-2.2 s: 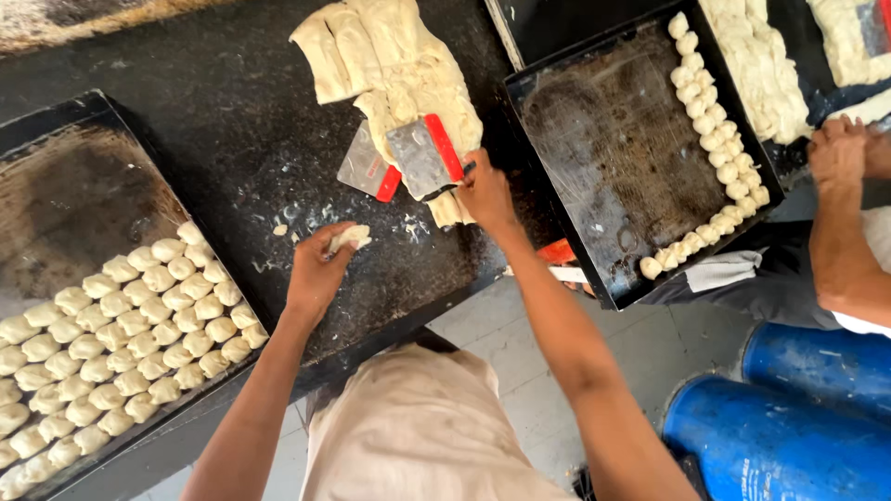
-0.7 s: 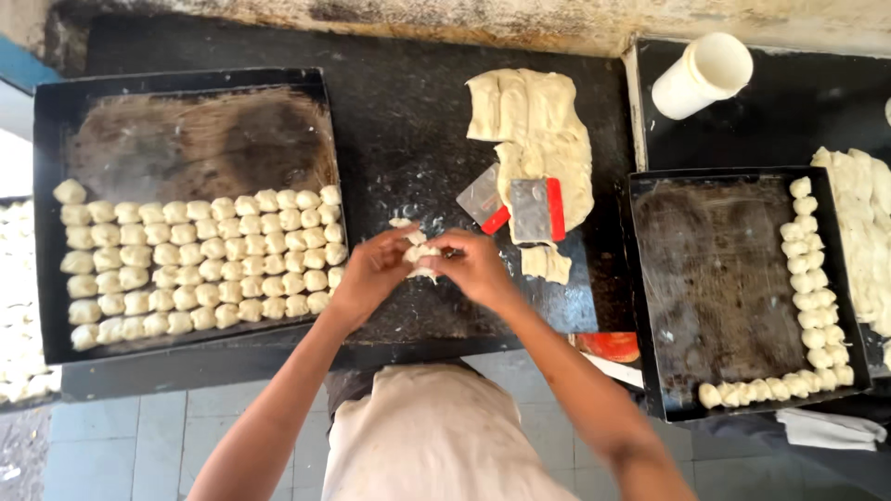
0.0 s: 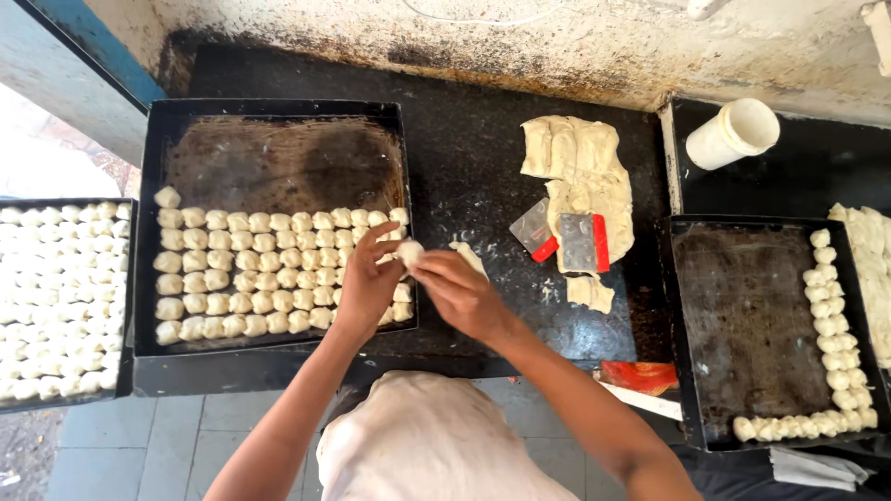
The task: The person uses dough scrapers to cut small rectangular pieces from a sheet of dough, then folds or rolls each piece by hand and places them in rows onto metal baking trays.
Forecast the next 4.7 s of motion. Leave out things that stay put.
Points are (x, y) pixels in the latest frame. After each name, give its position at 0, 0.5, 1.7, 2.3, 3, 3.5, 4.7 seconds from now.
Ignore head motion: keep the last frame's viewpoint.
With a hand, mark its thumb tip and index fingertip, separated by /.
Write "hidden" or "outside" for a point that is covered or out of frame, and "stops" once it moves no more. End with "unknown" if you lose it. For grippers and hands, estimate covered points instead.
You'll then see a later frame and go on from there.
small dough piece: (409, 253) (394, 264) hidden (216, 199) stops
small dough piece: (579, 289) (579, 289) (579, 289) (486, 277) (489, 301) (465, 288) (416, 269)
left hand: (407, 261)/(407, 239) (389, 264)/(406, 249) (174, 218)/(179, 214) (484, 294)/(483, 271) (498, 317)/(487, 261) (480, 303)/(483, 282) (407, 267)/(418, 246)
right hand: (425, 285)/(418, 265) (408, 272)/(403, 248) (372, 256)/(369, 253) (499, 308)/(511, 289) (520, 296)/(521, 276) (490, 292)/(484, 272) (416, 286)/(426, 269)

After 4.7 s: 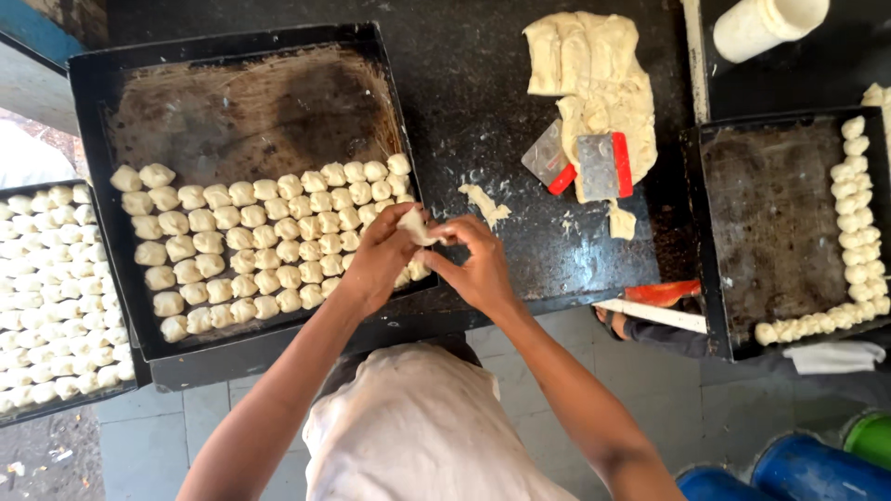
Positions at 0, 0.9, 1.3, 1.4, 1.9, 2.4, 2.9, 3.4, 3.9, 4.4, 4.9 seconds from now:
small dough piece: (416, 227) (339, 236) (233, 186) (210, 176) stops
small dough piece: (621, 223) (621, 223) (621, 223) (621, 223) (634, 213) (568, 218) (588, 222) (520, 215) (438, 237) (311, 203) (208, 175)
left hand: (410, 230)/(417, 203) (341, 253)/(328, 192) (136, 191)/(121, 177) (166, 177)/(158, 159) (307, 191)/(296, 148) (562, 228)/(567, 215) (587, 232)/(584, 200) (550, 240)/(554, 212) (441, 256)/(455, 223) (169, 259)/(43, 242) (256, 230)/(250, 225)
right hand: (425, 250)/(432, 230) (329, 222)/(321, 203) (194, 167)/(179, 143) (188, 158)/(176, 127) (648, 212)/(654, 215) (596, 233)/(601, 208) (616, 243)/(618, 204) (559, 234)/(553, 197) (460, 248)/(458, 216) (226, 219)/(201, 185) (502, 165)/(513, 153)

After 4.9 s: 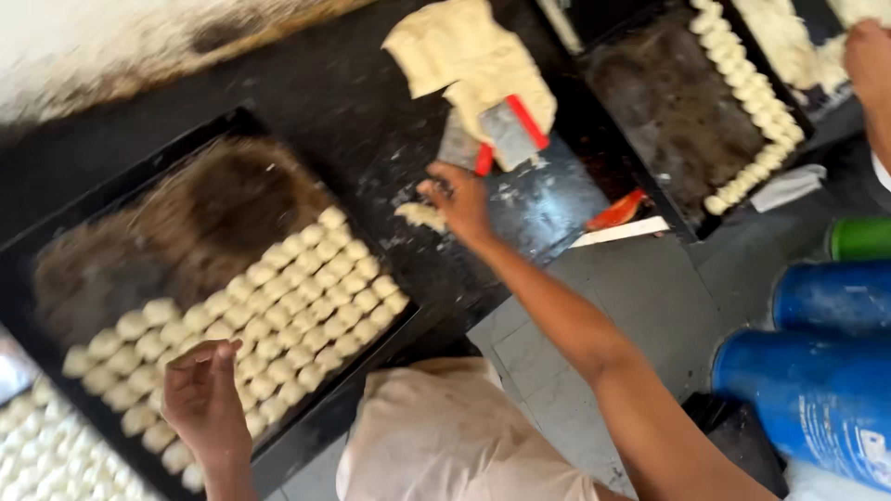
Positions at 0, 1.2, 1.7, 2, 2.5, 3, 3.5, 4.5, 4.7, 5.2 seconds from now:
steel dough scraper with red handle: (514, 132) (514, 132) (514, 132) (514, 132) (514, 132) (514, 132) (528, 145) (558, 174) (579, 150) (531, 126)
steel dough scraper with red handle: (465, 143) (482, 129) (462, 119) stops
large dough sheet: (471, 65) (510, 56) stops
small dough piece: hidden hidden hidden hidden hidden hidden hidden (427, 222) (430, 226) (483, 223)
left hand: (226, 351)/(219, 349) (491, 165)/(472, 139) (508, 233)/(486, 206) (500, 239)/(503, 210) (481, 246)/(484, 204) (457, 272)/(463, 235) (453, 268)/(448, 249) (458, 221)/(433, 210) (466, 219)/(451, 204) (515, 222)/(481, 181)
right hand: (428, 187)/(434, 172) (527, 127)/(533, 106) (546, 170)/(520, 139) (546, 201)/(535, 191) (551, 210)/(525, 182) (512, 179)/(510, 181) (509, 154)/(527, 109) (554, 155)/(564, 135) (576, 148)/(583, 135) (526, 196)/(513, 174)

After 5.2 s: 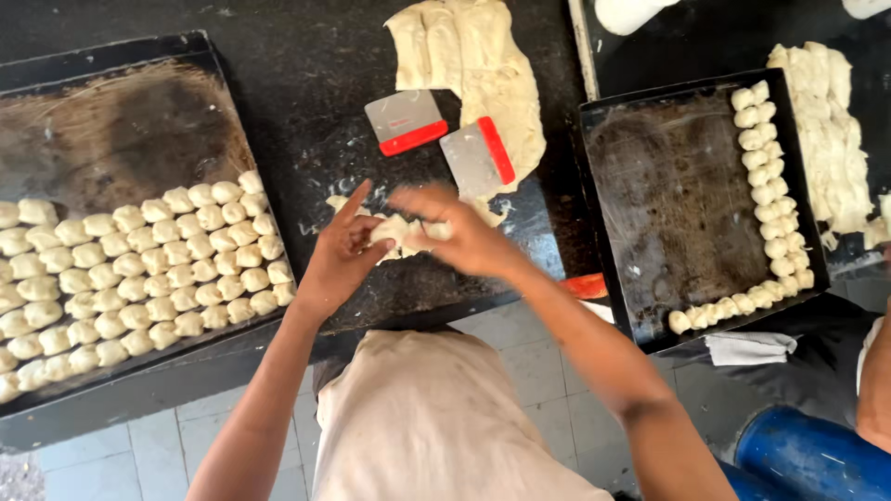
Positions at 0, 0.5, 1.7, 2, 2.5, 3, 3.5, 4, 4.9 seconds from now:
small dough piece: (391, 232) (342, 219) (207, 224) (186, 231) (48, 195) stops
small dough piece: (378, 239) (378, 239) (378, 239) (378, 239) (378, 239) (363, 227) (334, 210) (367, 236) (301, 233)
ragged dough scrap: hidden hidden (296, 191) (333, 203) stops
left hand: (390, 246)/(370, 187) (338, 249)/(339, 220) (135, 228)/(157, 204) (118, 249)/(151, 220) outside (133, 222)/(103, 181) (312, 223)/(312, 203) (360, 251)/(356, 198) (284, 248)/(284, 235)
right hand: (417, 221)/(409, 192) (348, 228)/(346, 195) (262, 234)/(268, 199) (141, 288)/(113, 276) outside (323, 246)/(317, 230) (358, 232)/(356, 220) (373, 234)/(364, 219) (296, 237)/(281, 218)

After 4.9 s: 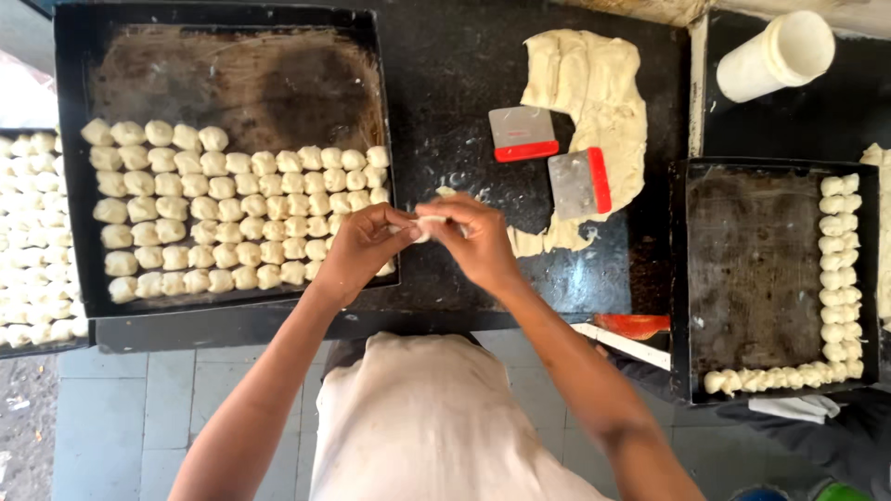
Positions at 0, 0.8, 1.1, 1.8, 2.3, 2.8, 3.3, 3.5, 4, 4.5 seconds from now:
small dough piece: (425, 225) hidden hidden (230, 136) stops
small dough piece: (525, 242) (525, 242) (525, 242) (426, 182) (485, 218) (469, 211) (428, 229) (403, 222) (294, 196) (278, 172)
left hand: (412, 236)/(411, 224) (179, 135)/(124, 91) (219, 150)/(232, 139) (432, 193)/(433, 177) (479, 229)/(485, 204) (467, 234)/(479, 211) (426, 231)/(429, 214) (401, 225)/(398, 204) (263, 189)/(287, 161) (268, 151)/(273, 136)
right hand: (427, 229)/(420, 210) (229, 145)/(220, 113) (296, 185)/(286, 175) (447, 226)/(453, 206) (514, 219)/(532, 177) (486, 234)/(483, 198) (457, 253)/(463, 208) (410, 249)/(408, 235) (288, 199)/(290, 149) (352, 192)/(345, 173)

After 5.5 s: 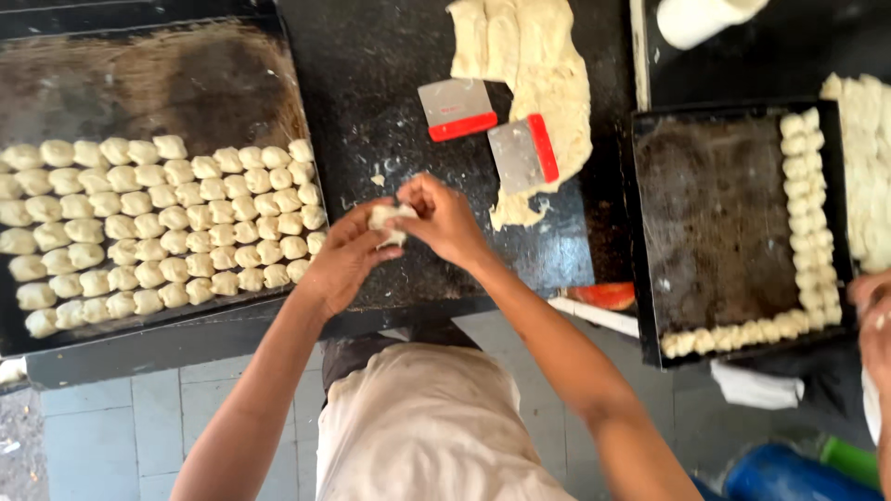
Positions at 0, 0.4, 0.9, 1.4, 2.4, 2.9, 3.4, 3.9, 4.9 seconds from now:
steel dough scraper with red handle: (522, 153) (522, 153) (522, 153) (522, 153) (522, 153) (522, 153) (522, 153) (498, 181) (536, 147)
small dough piece: (391, 220) (396, 222) (387, 205) (357, 224) (204, 150) stops
small dough piece: (512, 213) (512, 213) (512, 213) (512, 213) (512, 213) (511, 201) (470, 210) (469, 224) (424, 211)
left hand: (385, 228)/(395, 213) (384, 218)/(387, 192) (388, 238)/(393, 210) (328, 229)/(337, 220) (133, 130)/(112, 101) (275, 173)/(270, 144) (456, 234)/(460, 187) (454, 239)/(459, 223) (428, 215)/(429, 195)
right hand: (393, 222)/(402, 211) (442, 222)/(437, 198) (403, 225)/(396, 200) (352, 219)/(347, 194) (178, 143)/(152, 110) (487, 217)/(486, 193) (481, 228)/(476, 212) (498, 192)/(517, 162) (446, 222)/(435, 213)

